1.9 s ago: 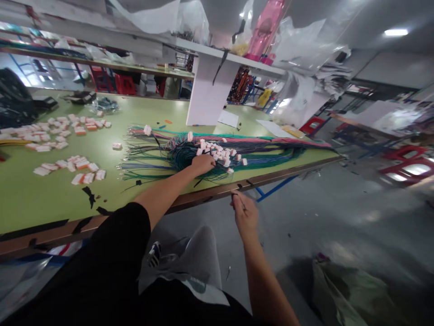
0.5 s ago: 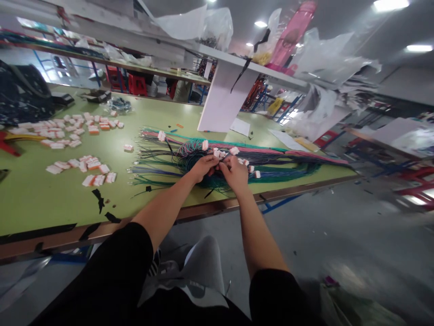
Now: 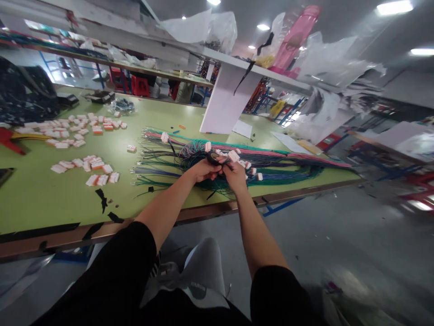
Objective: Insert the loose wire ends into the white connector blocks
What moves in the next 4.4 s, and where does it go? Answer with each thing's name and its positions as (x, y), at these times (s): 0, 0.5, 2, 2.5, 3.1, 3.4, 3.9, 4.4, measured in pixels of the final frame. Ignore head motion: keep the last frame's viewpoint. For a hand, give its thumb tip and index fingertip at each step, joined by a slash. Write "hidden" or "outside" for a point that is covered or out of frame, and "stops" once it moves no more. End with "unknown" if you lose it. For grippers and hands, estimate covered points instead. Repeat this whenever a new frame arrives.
left hand: (226, 168)/(221, 166) (225, 167)/(222, 162) (226, 169)/(224, 166) (218, 163)/(218, 166) (214, 167)/(216, 153) (213, 163)/(210, 159) (225, 175)/(226, 178) (220, 165)/(223, 166)
right hand: (223, 164)/(218, 162) (228, 159)/(232, 164) (221, 160)/(227, 164) (221, 165)/(218, 169) (236, 182)/(234, 179) (239, 176)/(240, 170) (240, 166)/(241, 159) (263, 159)/(256, 154)

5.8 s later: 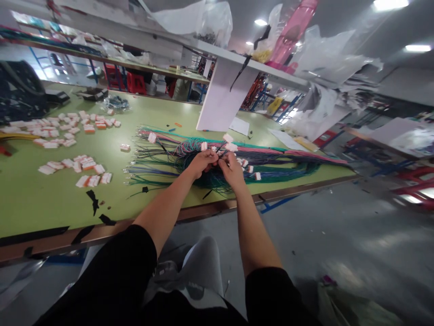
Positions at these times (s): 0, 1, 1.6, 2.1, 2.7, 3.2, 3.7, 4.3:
left hand: (221, 157)/(215, 159) (220, 155)/(219, 155) (221, 165)/(219, 160) (222, 155)/(216, 156) (221, 163)/(219, 161) (217, 159)/(217, 164) (210, 155)/(213, 157) (214, 164)/(217, 164)
right hand: (221, 159)/(219, 159) (222, 155)/(221, 156) (220, 156)/(222, 157) (218, 160)/(219, 164) (217, 155)/(220, 158) (219, 162)/(217, 160) (208, 176)/(208, 180) (247, 200)/(239, 196)

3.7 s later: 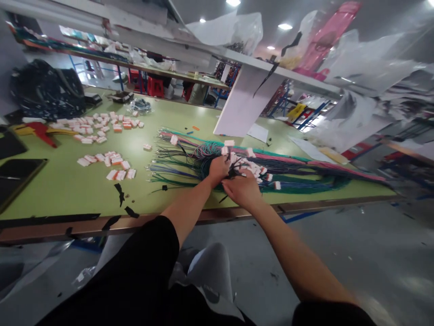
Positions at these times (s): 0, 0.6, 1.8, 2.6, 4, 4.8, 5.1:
white and orange connector block: hidden hidden hidden (124, 153) (148, 172) stops
left hand: (228, 161)/(231, 163) (232, 170)/(235, 171) (137, 172)/(136, 162) (124, 157)/(124, 156) (144, 173)/(152, 167) (147, 179)/(154, 169) (148, 181)/(152, 168)
right hand: (227, 181)/(226, 186) (268, 210)/(259, 205) (147, 140)/(148, 130) (139, 137)/(137, 135) (159, 175)/(160, 177) (162, 177)/(162, 182) (162, 178)/(163, 184)

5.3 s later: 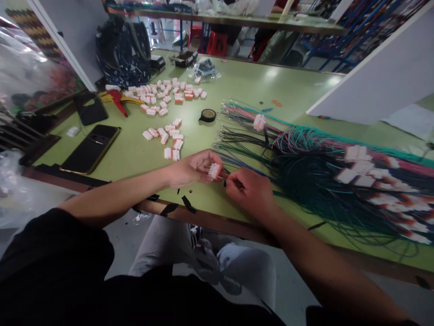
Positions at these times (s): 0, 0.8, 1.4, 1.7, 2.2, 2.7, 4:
white and orange connector block: (214, 170) (214, 173) (215, 175) (214, 172) (216, 193) (216, 186) (229, 171)
dark green wire: (228, 179) (228, 177) (227, 178) (226, 177) (238, 204) (239, 201) hidden
blue wire: hidden hidden hidden hidden hidden (249, 160) (240, 178)
left hand: (215, 184)/(219, 164) (217, 184)/(219, 171) (215, 185)/(220, 173) (216, 184)/(217, 169) (215, 204)/(223, 190) (214, 198)/(223, 183) (235, 177)/(234, 166)
right hand: (229, 179)/(228, 185) (226, 180)/(226, 186) (222, 181)/(222, 187) (222, 180)/(220, 185) (250, 166)/(247, 168) (249, 163)/(246, 160) (243, 180)/(243, 185)

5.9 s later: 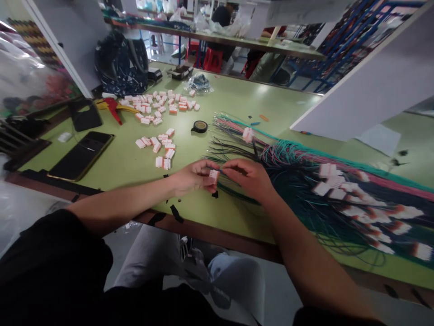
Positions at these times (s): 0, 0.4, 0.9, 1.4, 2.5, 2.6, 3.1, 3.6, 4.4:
white and orange connector block: (214, 177) (213, 174) (213, 174) (214, 176) (214, 180) (214, 179) (215, 179) (216, 173) (223, 169)
dark green wire: hidden hidden hidden hidden (237, 211) (238, 211) (237, 209) (240, 207) (248, 204)
thin black wire: (222, 168) (222, 177) (224, 180) (221, 178) hidden hidden hidden hidden hidden
thin dark wire: hidden hidden hidden hidden (267, 145) (251, 150) (257, 147) (234, 163) (235, 168)
white connector with taped wire harness: (248, 135) (248, 135) (248, 135) (248, 135) (346, 163) (341, 149) (352, 158) (284, 132) (284, 132)
left hand: (218, 182)/(217, 169) (217, 181)/(215, 170) (218, 181)/(216, 170) (219, 183)/(215, 172) (219, 188)/(217, 176) (220, 188)/(217, 176) (219, 187)/(217, 176) (223, 180)/(220, 169) (230, 176)/(225, 165)
right hand: (226, 169)/(221, 169) (226, 176)/(225, 181) (228, 181)/(227, 185) (221, 181)/(220, 186) (272, 142)/(266, 139) (254, 151)/(249, 152) (258, 149)/(255, 146) (236, 165)/(234, 164) (238, 170)/(239, 174)

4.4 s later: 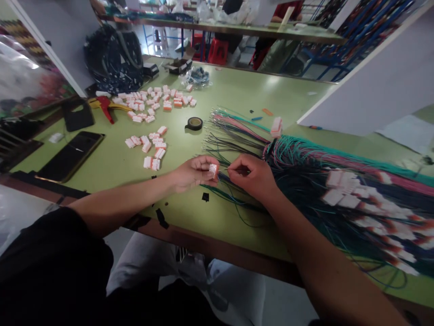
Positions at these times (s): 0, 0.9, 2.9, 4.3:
white and orange connector block: (213, 169) (213, 169) (216, 177) (219, 160)
dark green wire: (238, 208) (239, 209) (234, 217) hidden
left hand: (219, 177)/(216, 165) (217, 175)/(215, 165) (221, 184)/(218, 173) (222, 166)/(221, 155)

